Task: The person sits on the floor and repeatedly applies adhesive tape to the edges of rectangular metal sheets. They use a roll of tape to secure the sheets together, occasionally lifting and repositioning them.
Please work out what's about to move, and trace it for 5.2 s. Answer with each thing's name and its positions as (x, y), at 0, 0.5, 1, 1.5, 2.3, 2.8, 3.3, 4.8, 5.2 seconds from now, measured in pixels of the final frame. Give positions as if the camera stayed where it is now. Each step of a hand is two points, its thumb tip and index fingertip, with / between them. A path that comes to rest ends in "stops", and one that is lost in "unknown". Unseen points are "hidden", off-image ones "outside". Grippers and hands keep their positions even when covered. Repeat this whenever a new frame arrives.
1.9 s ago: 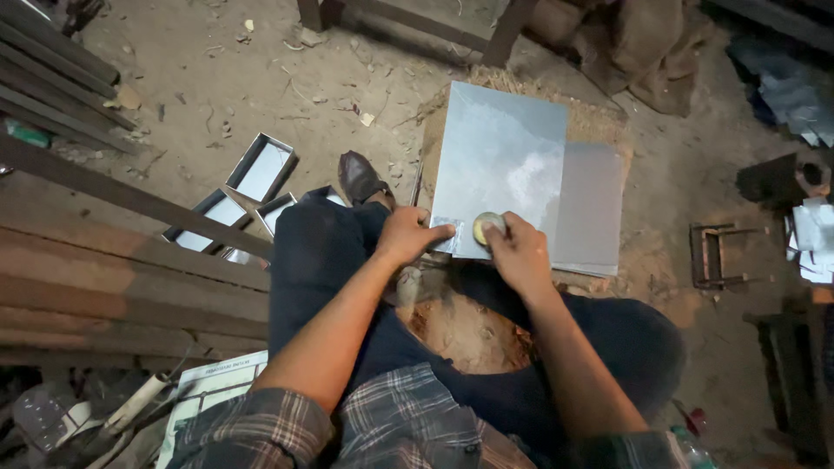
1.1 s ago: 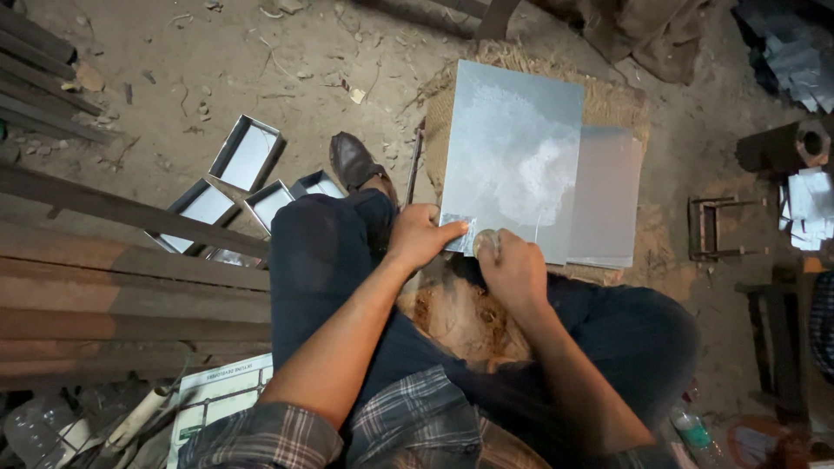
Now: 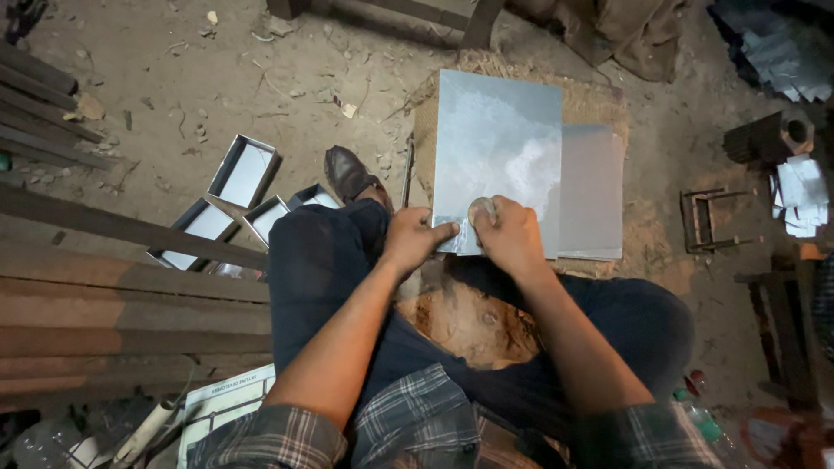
round tape roll: (482, 212) (481, 219) (482, 239) (482, 249) (509, 231) (539, 246) (555, 249) (496, 221) (469, 206)
left hand: (456, 227)/(447, 230) (456, 229)/(443, 235) (459, 229)/(443, 232) (458, 229)/(446, 234) (465, 228)/(451, 234) (450, 263)/(432, 239) (448, 257)/(431, 249) (453, 230)/(433, 239) (457, 232)/(447, 238)
right hand: (477, 211)/(483, 221) (474, 217)/(483, 221) (478, 236)/(489, 241) (476, 242)/(485, 244) (498, 228)/(511, 233) (536, 242)/(540, 247) (551, 244)/(546, 251) (496, 222)/(501, 212) (465, 208)/(461, 203)

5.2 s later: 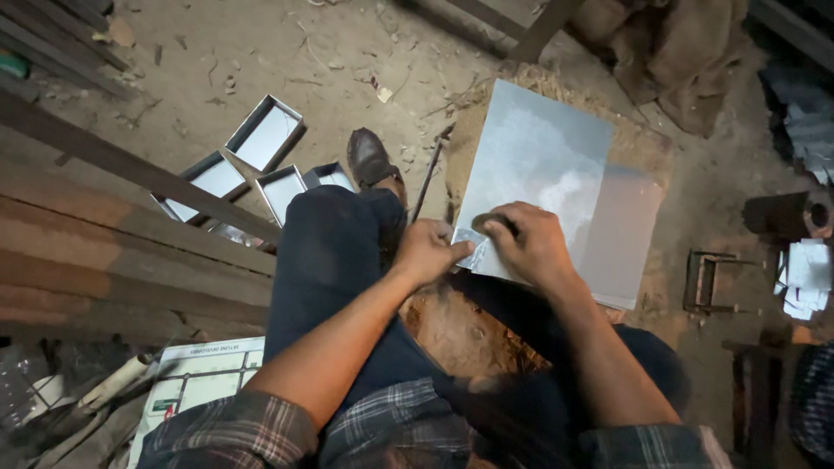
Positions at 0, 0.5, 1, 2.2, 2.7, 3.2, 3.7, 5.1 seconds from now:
stained rectangular metal sheet: (534, 182) (534, 182) (534, 182) (534, 182) (534, 182) (534, 182) (534, 182) (635, 169)
round tape roll: (491, 224) (488, 225) (475, 221) (522, 237) (609, 255) (590, 276) hidden (608, 311)
small square metal piece: (469, 248) (467, 248) (465, 248) (471, 245) (457, 231) (454, 233) (466, 224) (432, 208)
left hand: (471, 247)/(459, 250) (470, 246)/(458, 250) (473, 249)/(458, 252) (471, 246)/(456, 245) (458, 228)/(441, 235) (473, 234)/(461, 230) (476, 218)/(476, 221) (437, 198)/(439, 203)
right hand: (487, 225)/(484, 219) (482, 225)/(480, 220) (470, 223)/(468, 221) (522, 241)/(519, 234) (612, 256)/(613, 241) (610, 254)/(591, 244) (571, 330)/(537, 352) (651, 278)/(633, 274)

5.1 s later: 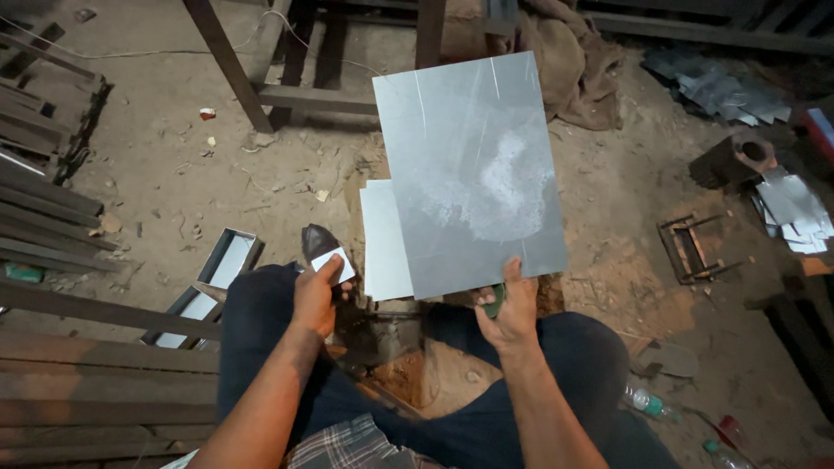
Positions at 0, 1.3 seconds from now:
stained rectangular metal sheet: (470, 176) (682, 286)
right hand: (514, 258)/(501, 260) (756, 355)/(734, 334)

